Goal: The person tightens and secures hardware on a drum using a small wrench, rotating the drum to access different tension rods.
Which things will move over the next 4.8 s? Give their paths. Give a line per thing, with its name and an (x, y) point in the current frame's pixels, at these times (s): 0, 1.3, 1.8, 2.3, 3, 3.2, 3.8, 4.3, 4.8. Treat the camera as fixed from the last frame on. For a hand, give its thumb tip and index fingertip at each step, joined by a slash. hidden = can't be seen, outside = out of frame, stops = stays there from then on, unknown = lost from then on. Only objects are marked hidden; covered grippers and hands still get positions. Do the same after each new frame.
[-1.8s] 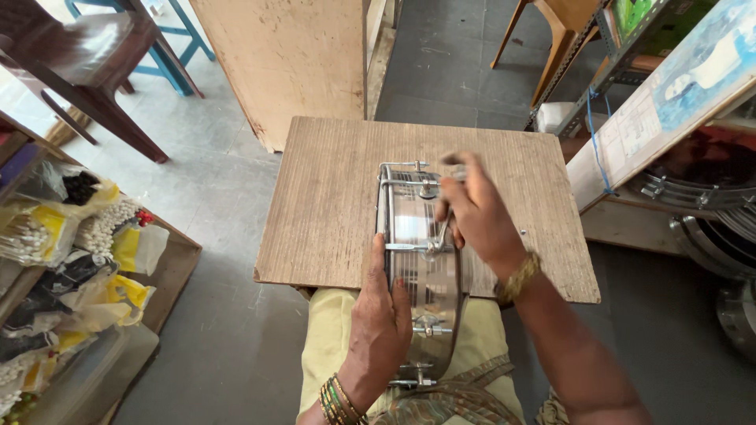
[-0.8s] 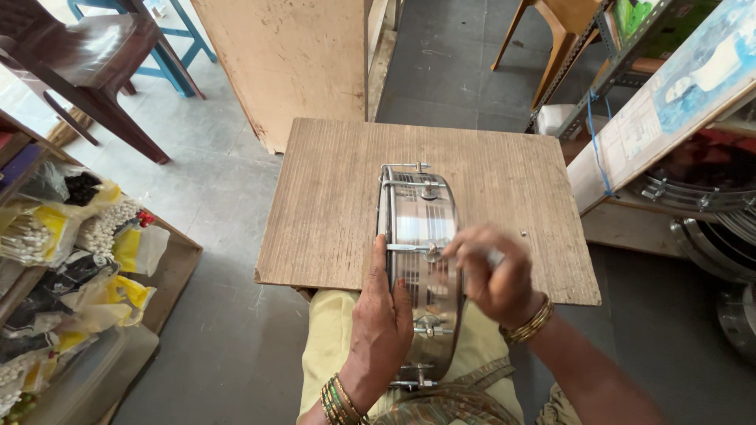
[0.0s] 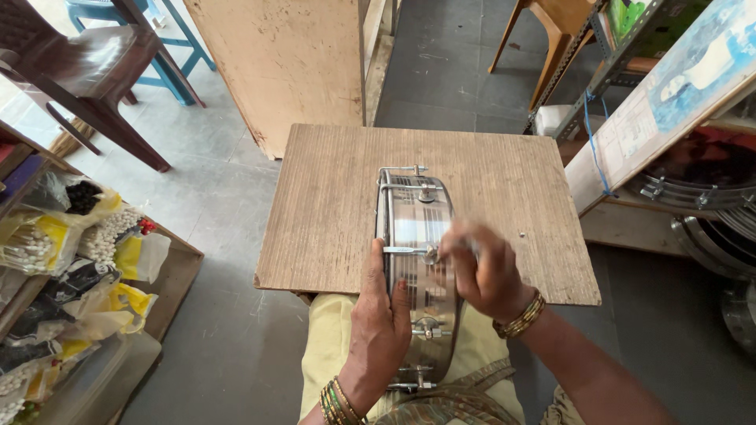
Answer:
small steel wrench: (458, 248) (459, 243) (462, 217) (478, 201) (450, 217) (489, 239) (457, 216) (450, 213) (470, 201)
right hand: (449, 239)/(448, 217) (451, 230)/(457, 206) (460, 201)/(460, 167) (478, 184)/(480, 156) (446, 184)/(439, 164) (484, 231)/(489, 207) (458, 191)/(457, 161) (443, 186)/(436, 163) (473, 174)/(467, 141)

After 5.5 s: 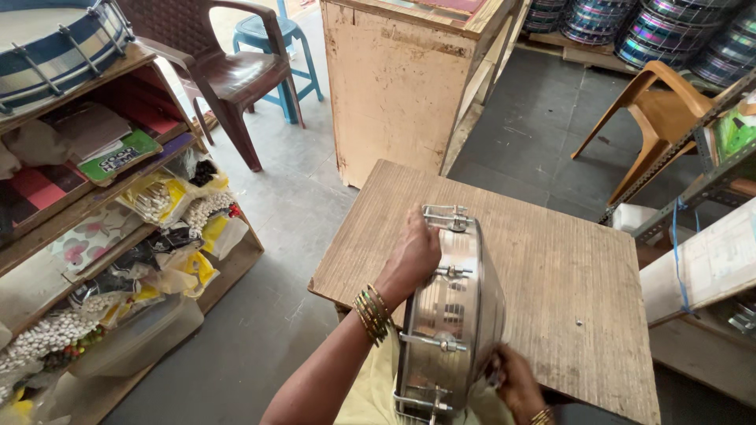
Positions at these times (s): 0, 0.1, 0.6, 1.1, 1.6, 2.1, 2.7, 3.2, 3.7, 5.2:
chrome metal drum: (451, 309) (452, 311) (442, 320) (444, 318) (442, 310) (410, 308) (452, 287) (475, 286) (483, 290) (481, 279)
small steel wrench: (496, 372) (485, 389) (473, 407) (513, 335) (505, 307) hidden hidden (530, 333) (557, 346) (520, 367)
left hand: (438, 224)/(416, 198) (434, 233)/(414, 211) (417, 250)/(409, 243) (435, 274)/(424, 245) (432, 274)/(422, 249) (370, 280)/(370, 264) (411, 282)/(410, 256) (442, 282)/(431, 243) (451, 294)/(440, 252) (454, 293)/(434, 251)
right hand: (496, 340)/(491, 350) (485, 355)/(484, 364) (467, 362)/(465, 375) (513, 295)/(496, 294) (508, 281)/(497, 288) (452, 312)/(441, 316) (482, 279)/(469, 270) (529, 305)/(527, 329) (577, 336)/(581, 316) (525, 377)/(531, 363)

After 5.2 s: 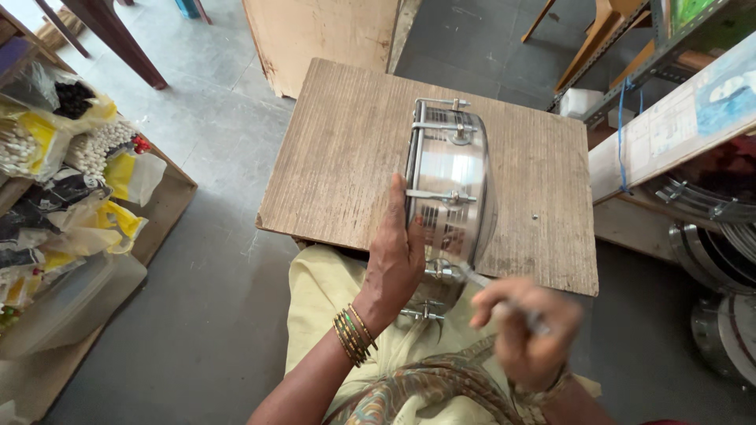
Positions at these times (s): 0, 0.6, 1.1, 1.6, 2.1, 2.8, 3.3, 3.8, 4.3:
chrome metal drum: (449, 201) (445, 209) (452, 219) (460, 220) (463, 224) (457, 227) (460, 224) (463, 220) (466, 227)
small steel wrench: (499, 295) (495, 220) (533, 186) (529, 265) (537, 202) (540, 215) (499, 201) (508, 220) (515, 249)
left hand: (418, 220)/(392, 173) (419, 230)/(399, 186) (431, 256)/(417, 211) (437, 264)/(426, 218) (436, 261)/(424, 216) (433, 261)/(417, 214) stops
right hand: (504, 304)/(511, 290) (487, 216)/(501, 200) (548, 164)/(560, 143) (532, 269)/(550, 261) (551, 180)/(559, 163) (553, 204)/(567, 183) (500, 173)/(497, 151) (509, 210)/(520, 189) (510, 242)/(523, 228)

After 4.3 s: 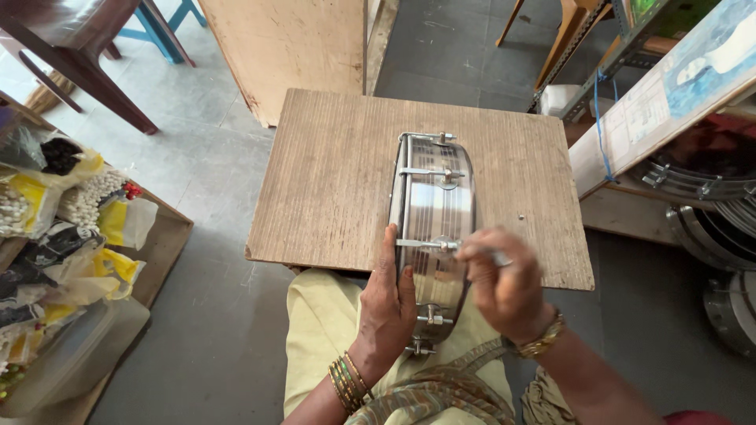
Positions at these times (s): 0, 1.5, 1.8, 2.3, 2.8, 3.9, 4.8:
chrome metal drum: (435, 236) (434, 232) (430, 233) (437, 232) (430, 231) (429, 229) (428, 219)
small steel wrench: (478, 253) (470, 256) (471, 214) (479, 250) (487, 214) (477, 207) (468, 204)
right hand: (475, 246)/(482, 231) (466, 260)/(472, 252) (470, 193)/(471, 170) (477, 241)/(486, 222) (488, 202)/(499, 177) (471, 197)/(475, 172) (461, 204)/(471, 180)

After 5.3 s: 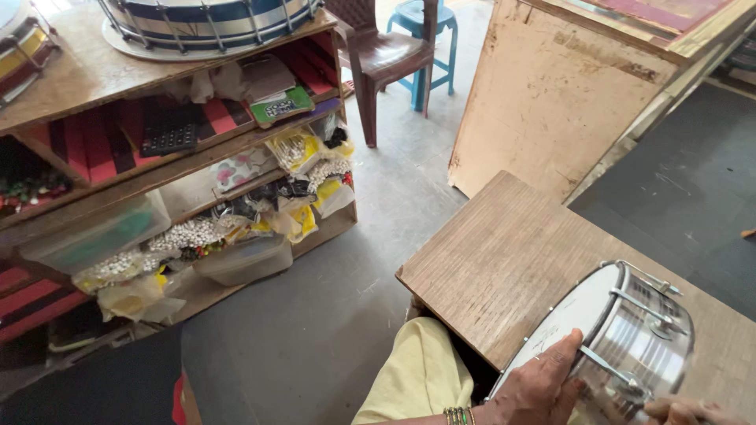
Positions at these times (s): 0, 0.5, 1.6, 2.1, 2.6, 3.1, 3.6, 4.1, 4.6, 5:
chrome metal drum: (608, 354) (614, 353) (623, 344) (619, 345) (622, 368) (630, 380) (626, 371) (628, 370) (629, 388) (627, 407)
small steel wrench: (656, 407) hidden hidden hidden (692, 396) outside (702, 387) (685, 411) (708, 389) outside
left hand: (574, 383)/(569, 335) (576, 382)/(570, 341) (580, 382)/(577, 340) (575, 381)/(574, 335) (579, 394)/(583, 342) (583, 388)/(587, 336) (578, 389)/(583, 337) (582, 382)/(581, 328) (587, 384)/(587, 332) (655, 359)/(628, 291)
right hand: (688, 387)/(690, 390) (671, 375)/(675, 379) (643, 364)/(652, 368) (645, 362)/(659, 365) (698, 379)/(726, 363) (696, 421)/(728, 414) (716, 374)/(731, 350) (678, 403)/(705, 396) (716, 368)/(734, 354) (734, 424)/outside

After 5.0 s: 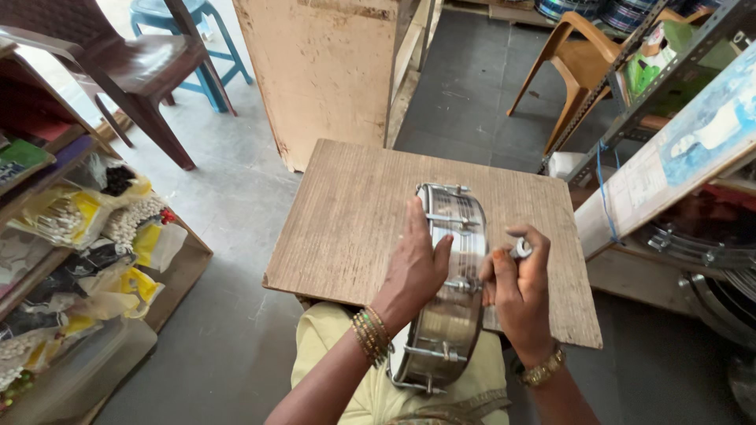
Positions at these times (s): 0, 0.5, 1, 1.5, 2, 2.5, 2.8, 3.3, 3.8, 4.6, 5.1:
chrome metal drum: (446, 283) (448, 288) (403, 281) (396, 284) (420, 255) (445, 256) (449, 254) (450, 251) (443, 254) (445, 262) (443, 264)
small steel wrench: (501, 263) (564, 285) (461, 343) hidden hidden hidden (537, 261) (495, 253) (468, 225) (488, 222) (470, 234)
left hand: (448, 237)/(413, 197) (435, 250)/(414, 214) (353, 245)/(345, 219) (339, 259)/(332, 233) (365, 256)/(353, 223) (402, 264)/(395, 234) (414, 255)/(401, 219) (423, 256)/(407, 219) (417, 264)/(401, 226) (416, 268)/(398, 232) (413, 268)/(398, 234)
right hand: (498, 254)/(505, 232) (581, 269)/(593, 254) (460, 309)/(454, 322) (443, 300)/(443, 309) (455, 266)/(447, 268) (472, 255)/(466, 257) (543, 245)/(557, 232) (498, 251)/(507, 241) (476, 201)/(475, 189) (491, 200)/(494, 186) (468, 213)/(467, 199)

